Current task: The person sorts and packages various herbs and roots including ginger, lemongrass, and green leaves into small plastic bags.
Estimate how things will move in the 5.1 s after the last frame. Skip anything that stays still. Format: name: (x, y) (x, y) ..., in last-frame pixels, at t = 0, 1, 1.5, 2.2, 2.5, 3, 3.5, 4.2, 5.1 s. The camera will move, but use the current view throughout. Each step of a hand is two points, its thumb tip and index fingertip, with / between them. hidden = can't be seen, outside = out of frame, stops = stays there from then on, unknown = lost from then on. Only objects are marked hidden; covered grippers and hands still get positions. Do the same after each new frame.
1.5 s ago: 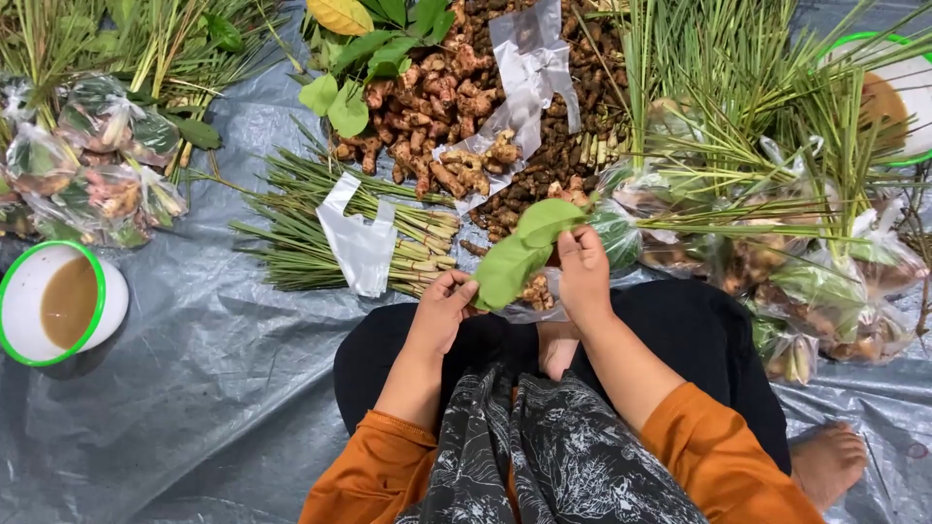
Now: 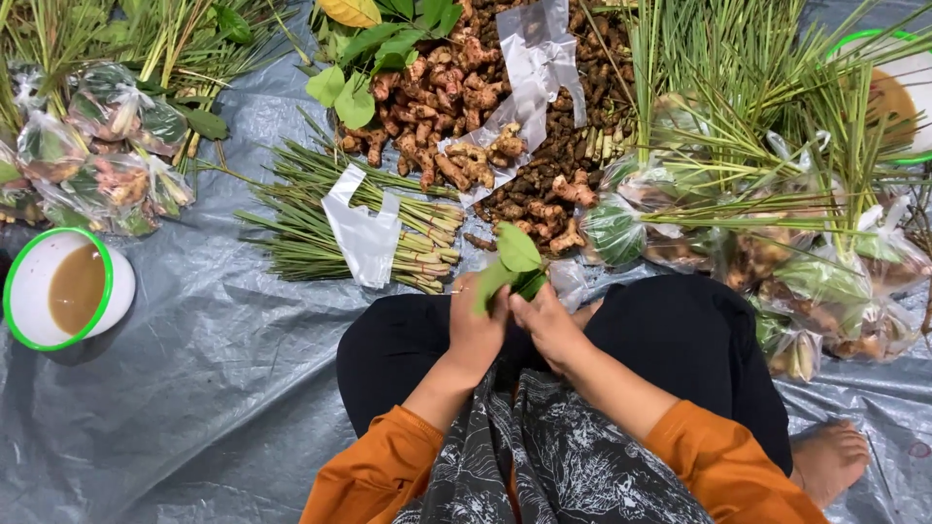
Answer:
bunch of green leaves: (513, 266) (521, 281) (530, 280) (527, 284) (529, 284) (522, 285) stops
clear plastic bag with roots: (561, 281) (539, 275) (547, 268) (545, 275) (534, 278) (528, 283) stops
left hand: (510, 284)/(506, 276) (502, 271)/(501, 267) (505, 282)/(505, 267) (505, 288)/(498, 271) (501, 286)/(499, 267) (466, 264)/(467, 258) (438, 276)/(432, 253) (452, 267)/(449, 261) (222, 281)/(177, 296)
right hand: (515, 300)/(522, 270) (535, 273)/(534, 262) (551, 265)/(560, 269) (557, 276)/(553, 274) (559, 274)/(551, 254) (573, 283)/(576, 258) (636, 290)/(633, 281) stops

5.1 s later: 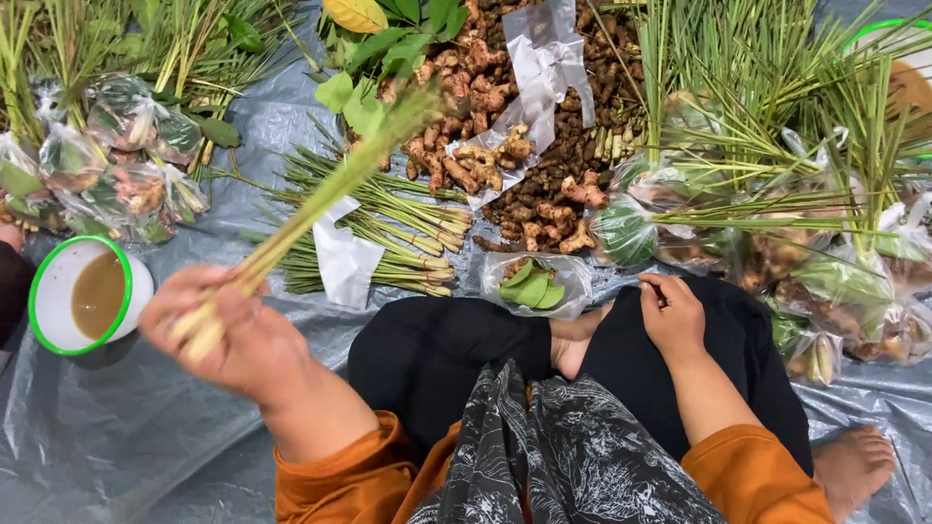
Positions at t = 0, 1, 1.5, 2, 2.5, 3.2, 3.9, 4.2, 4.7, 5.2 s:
bunch of green leaves: (532, 285) (532, 285) (537, 286) (528, 276) (520, 266) (554, 277) (546, 301) (550, 304) (560, 310) (548, 317)
clear plastic bag with roots: (534, 284) (532, 282) (552, 274) (545, 279) (528, 263) (554, 274) (545, 293) (550, 296) (559, 301) (547, 309)
small bunch of lemongrass stalks: (313, 211) (681, 220) (435, 238) (511, 240) (564, 238) (610, 203) (539, 208) (547, 190) (542, 192) (541, 178)
left hand: (229, 285)/(186, 300) (488, 274)/(498, 268) (514, 253)/(529, 261) (541, 259)/(546, 264) (560, 257)/(548, 285) (534, 266)/(528, 267) (518, 261)/(526, 238) (526, 263)/(536, 236) (530, 276)/(526, 237) (522, 273)/(535, 249)
right hand: (646, 288)/(642, 278) (573, 263)/(582, 260) (565, 288)/(586, 249) (576, 279)/(573, 283) (550, 264)/(558, 248) (569, 234)/(590, 247) (559, 275)/(560, 265) (566, 278)/(562, 280) (590, 284)/(584, 263) (563, 275)/(552, 259)

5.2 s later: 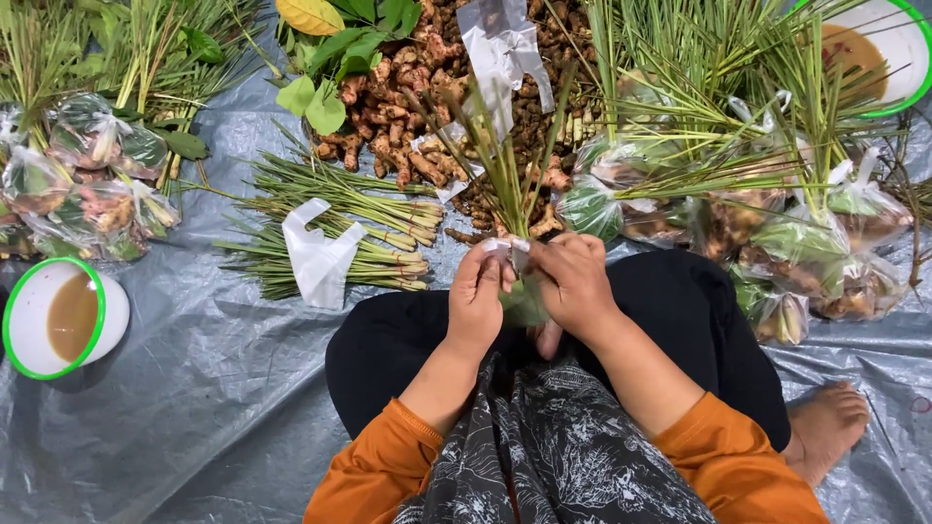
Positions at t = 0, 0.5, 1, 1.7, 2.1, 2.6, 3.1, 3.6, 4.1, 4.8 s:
bunch of green leaves: (521, 303) (524, 313) hidden hidden hidden hidden (522, 314) (498, 275) (503, 287) (567, 305)
clear plastic bag with roots: (521, 295) (524, 304) (520, 303) (533, 329) (534, 314) (529, 315) (522, 311) (505, 271) (508, 284) (568, 307)
small bunch of lemongrass stalks: (502, 167) (485, 176) (450, 190) (487, 203) (479, 251) (471, 221) (454, 203) (417, 217) (455, 208) (510, 218)
left hand: (493, 262)/(503, 238) (507, 265)/(515, 254) (507, 269)/(525, 262) (516, 281)/(524, 298) (517, 298)/(536, 296) (512, 286)/(507, 289) (511, 287)/(499, 289) (457, 250)/(441, 252) (473, 251)/(446, 258) (571, 271)/(548, 292)
right hand: (532, 260)/(520, 245) (537, 264)/(520, 248) (532, 291)/(528, 269) (524, 300)/(537, 295) (539, 281)/(545, 290) (520, 295)/(532, 289) (527, 293)/(537, 290) (541, 251)/(547, 260) (544, 260)/(551, 264) (564, 286)/(571, 291)

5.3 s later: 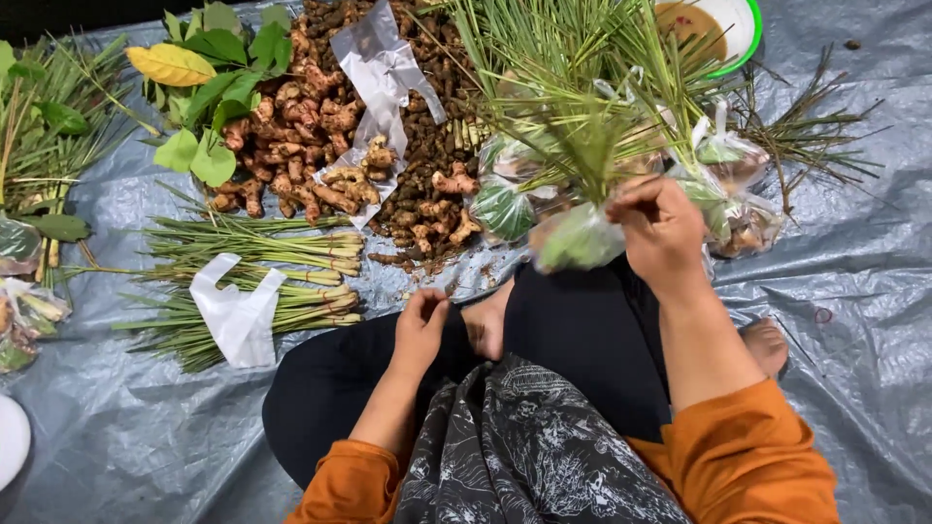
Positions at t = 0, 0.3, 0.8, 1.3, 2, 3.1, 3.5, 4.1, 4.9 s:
bunch of green leaves: (568, 245) (593, 206) (457, 195) (453, 128) (463, 125) stops
clear plastic bag with roots: (578, 239) (599, 205) (464, 196) (457, 129) (467, 126) stops
small bunch of lemongrass stalks: (582, 146) (571, 97) (472, 44) (475, 11) (505, 10) (492, 30) stops
stack of white plastic bags: (237, 313) (237, 313) (237, 313) (237, 313) (237, 313) (237, 313) (237, 313) (212, 303) (418, 283)
left hand: (445, 300)/(444, 299) (435, 322)/(436, 320) (450, 330)/(448, 326) (445, 323)/(442, 324) (449, 322)/(444, 321) (292, 439)/(252, 436) (299, 293)/(290, 283) (231, 322)/(230, 321) (371, 308)/(369, 299)
right hand: (613, 197)/(623, 202) (627, 161)/(645, 159) (478, 120)/(488, 115) (488, 91)/(484, 89) (485, 75)/(521, 68) (452, 320)/(442, 316) (427, 337)/(420, 334) (425, 337)/(414, 335) (462, 265)/(503, 247)

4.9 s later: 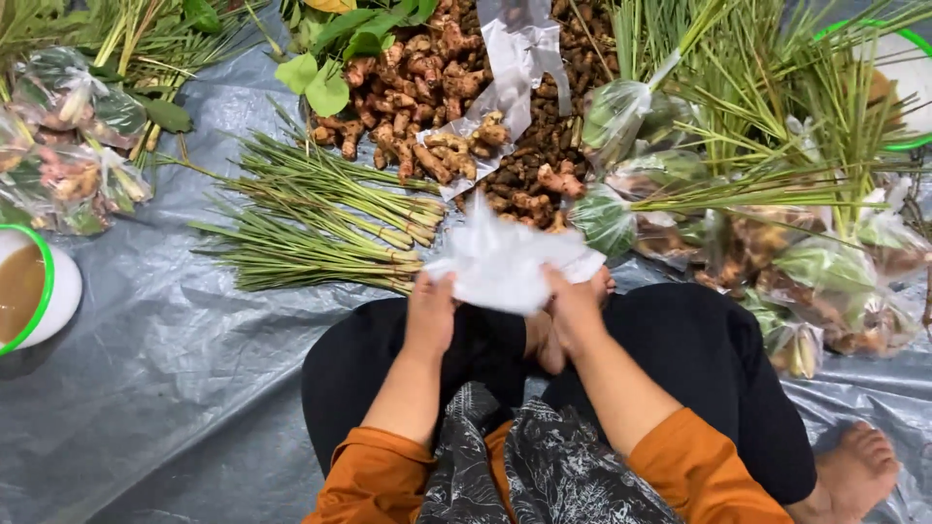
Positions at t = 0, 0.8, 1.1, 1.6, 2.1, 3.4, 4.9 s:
stack of white plastic bags: (507, 262) (454, 291) (488, 284) (501, 268) (486, 269) (293, 226) (341, 233)
empty translucent plastic bag: hidden hidden hidden hidden hidden (575, 218) (542, 268)
left hand: (452, 273)/(451, 263) (413, 257)/(396, 255) (469, 293)/(443, 249) (469, 291)/(459, 275) (469, 279)/(464, 262) (298, 251)/(274, 269) (502, 299)/(492, 280)
right hand: (544, 259)/(587, 255) (478, 292)/(491, 298) (516, 268)/(515, 250) (543, 244)/(548, 242) (505, 284)/(524, 274) (610, 219)/(618, 219) (591, 248)/(590, 248)

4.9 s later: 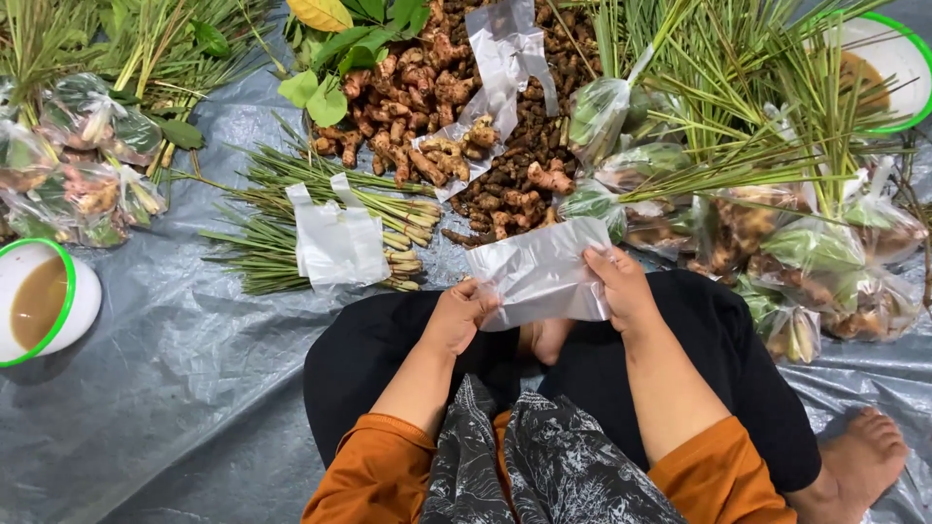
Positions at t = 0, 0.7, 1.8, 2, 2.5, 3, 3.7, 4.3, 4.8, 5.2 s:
empty translucent plastic bag: (540, 272) (487, 289) (480, 287) (495, 291) (506, 292) (498, 292) (496, 288) (504, 291) (477, 268) (455, 216)
left hand: (501, 303)/(492, 285) (508, 298)/(490, 286) (432, 265)/(420, 279) (459, 298)/(454, 293) (467, 304)/(468, 280) (457, 286)/(443, 272) (466, 286)/(450, 271) (476, 297)/(481, 261) (440, 278)/(447, 255) (419, 234)/(418, 210)
right hand: (589, 252)/(588, 252) (495, 319)/(504, 306) (541, 307)/(535, 288) (580, 264)/(552, 267) (568, 266)/(564, 260) (544, 273)/(542, 268) (525, 293)/(523, 271) (519, 307)/(521, 279) (540, 282)/(550, 243) (571, 240)/(577, 223)

